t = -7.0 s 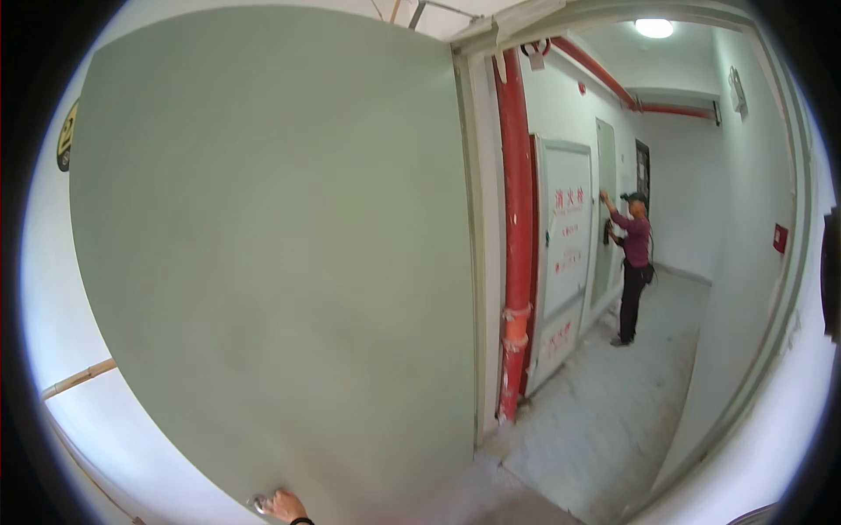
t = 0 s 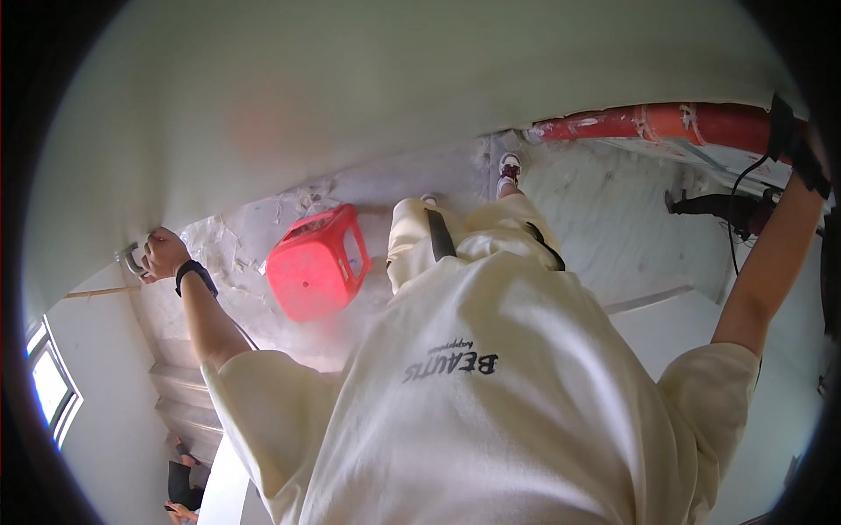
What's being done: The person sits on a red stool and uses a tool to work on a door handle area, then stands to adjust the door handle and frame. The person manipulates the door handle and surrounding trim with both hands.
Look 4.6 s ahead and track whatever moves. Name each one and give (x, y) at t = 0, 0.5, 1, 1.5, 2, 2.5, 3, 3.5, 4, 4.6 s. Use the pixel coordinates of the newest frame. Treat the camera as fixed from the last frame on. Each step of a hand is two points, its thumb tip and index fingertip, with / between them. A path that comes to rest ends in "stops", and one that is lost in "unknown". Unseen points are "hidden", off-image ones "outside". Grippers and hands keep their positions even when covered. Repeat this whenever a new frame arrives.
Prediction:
green door with metal lever handle: (328, 72) (297, 92) (280, 126) (266, 155) (229, 162) (149, 269) (303, 409) (450, 448) (613, 423) (645, 435)
left hand: (153, 233)/(157, 240) (155, 228)/(158, 237) (178, 226)/(163, 225) (188, 221)/(179, 213) (209, 209)/(203, 199) (242, 330)/(243, 315) (243, 342)/(241, 323) (435, 392)/(447, 396) (522, 425)/(526, 412) (541, 427)/(547, 421)

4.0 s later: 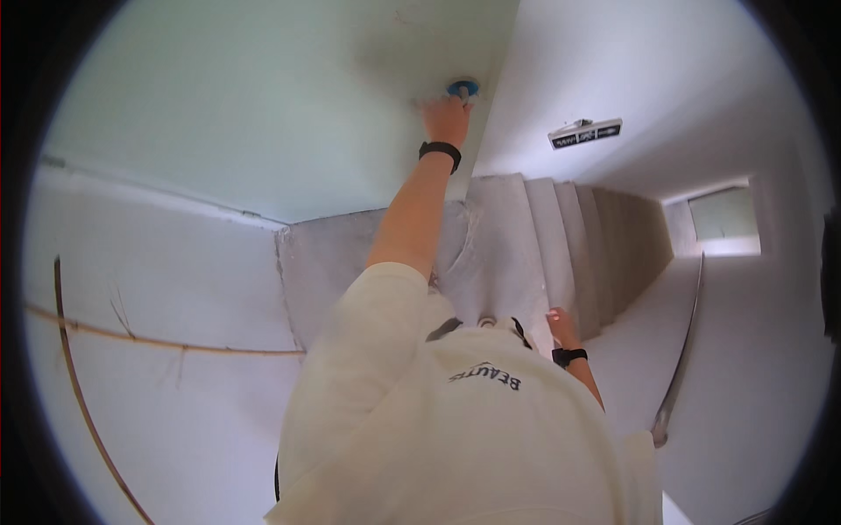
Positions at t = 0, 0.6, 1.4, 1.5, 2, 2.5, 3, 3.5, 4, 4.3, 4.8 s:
green door with metal lever handle: (282, 92) (303, 42) (339, 8) stops
left hand: (471, 109)/(454, 112) (471, 86)/(460, 84) (448, 74)/(445, 67) (450, 72)/(448, 68) (457, 74)/(456, 69) (456, 77)/(461, 66) (458, 73)/(464, 66) (457, 73)/(461, 67) (454, 77)/(457, 68) stops
right hand: (542, 321)/(546, 316) (526, 323)/(529, 325) (466, 78)/(470, 71) (466, 76)/(470, 72) (469, 76)/(472, 75) (469, 79)/(471, 76) (470, 75)/(473, 73) (474, 77)/(475, 75) (471, 79)/(471, 76) stops

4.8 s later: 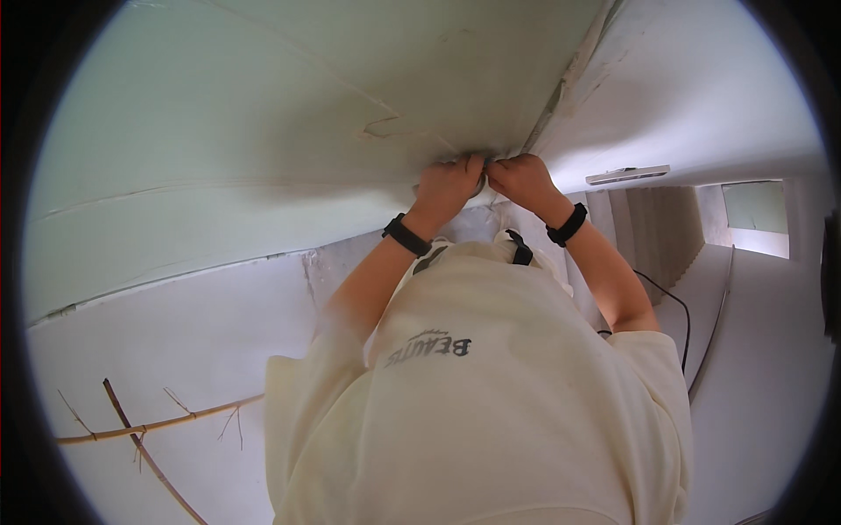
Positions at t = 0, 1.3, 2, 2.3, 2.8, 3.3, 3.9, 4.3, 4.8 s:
small blue protective film: hidden (487, 169) (484, 179) (481, 180) (475, 172) (471, 174) (476, 186) (446, 186) (432, 185)
left hand: (471, 175)/(474, 162) (471, 177)/(472, 174) (461, 181)/(470, 169) (466, 178)/(470, 171) (467, 183)/(465, 185) (470, 187)/(465, 192) (462, 201)/(462, 200) (407, 206)/(413, 201) (396, 213)/(396, 212)
right hand: (493, 177)/(496, 175) (491, 184)/(497, 183) (491, 185)/(495, 174) (488, 183)/(492, 183) (490, 184)/(494, 186) (490, 188)/(497, 189) (483, 208)/(492, 209) (474, 227)/(475, 216) (483, 260)/(483, 254)

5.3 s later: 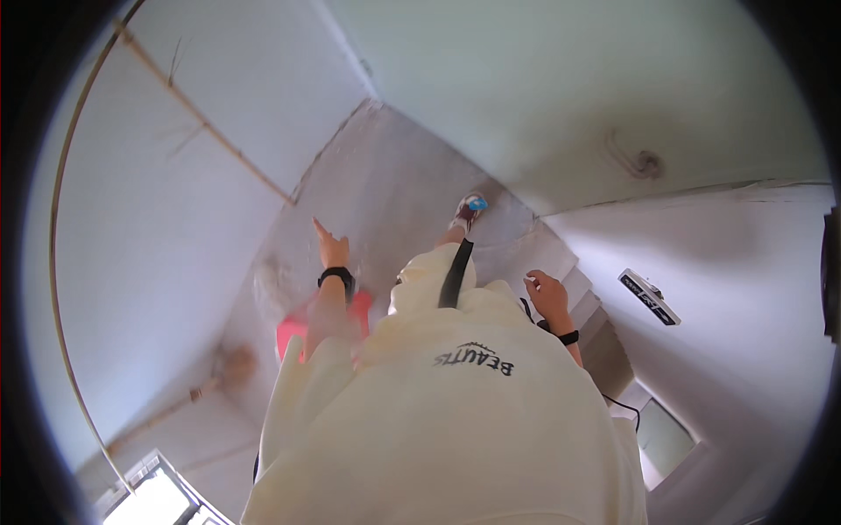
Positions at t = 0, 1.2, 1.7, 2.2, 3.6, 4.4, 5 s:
left hand: (341, 245)/(312, 221) (370, 396)/(349, 391) (340, 321)/(324, 304) (355, 252)/(353, 242) outside outside (156, 427)/(167, 416)
right hand: (526, 282)/(529, 275) (529, 276)/(530, 273) (519, 345)/(521, 340) (494, 349)/(494, 346) (469, 396)/(469, 391) (449, 409)/(454, 404) (464, 382)/(464, 382)

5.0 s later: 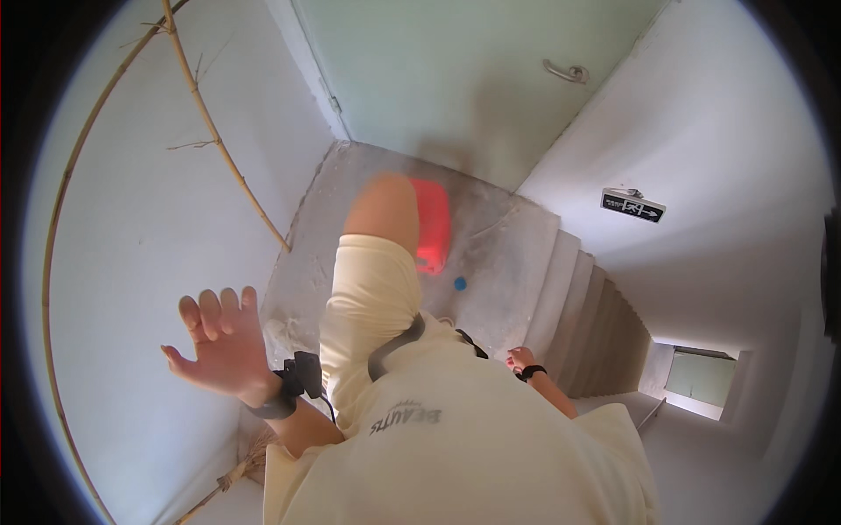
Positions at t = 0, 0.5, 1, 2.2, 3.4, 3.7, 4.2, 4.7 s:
left hand: (162, 356)/(185, 331) (234, 200)/(256, 188) outside unknown
right hand: (504, 354)/(505, 356) (501, 269)/(501, 267) unknown

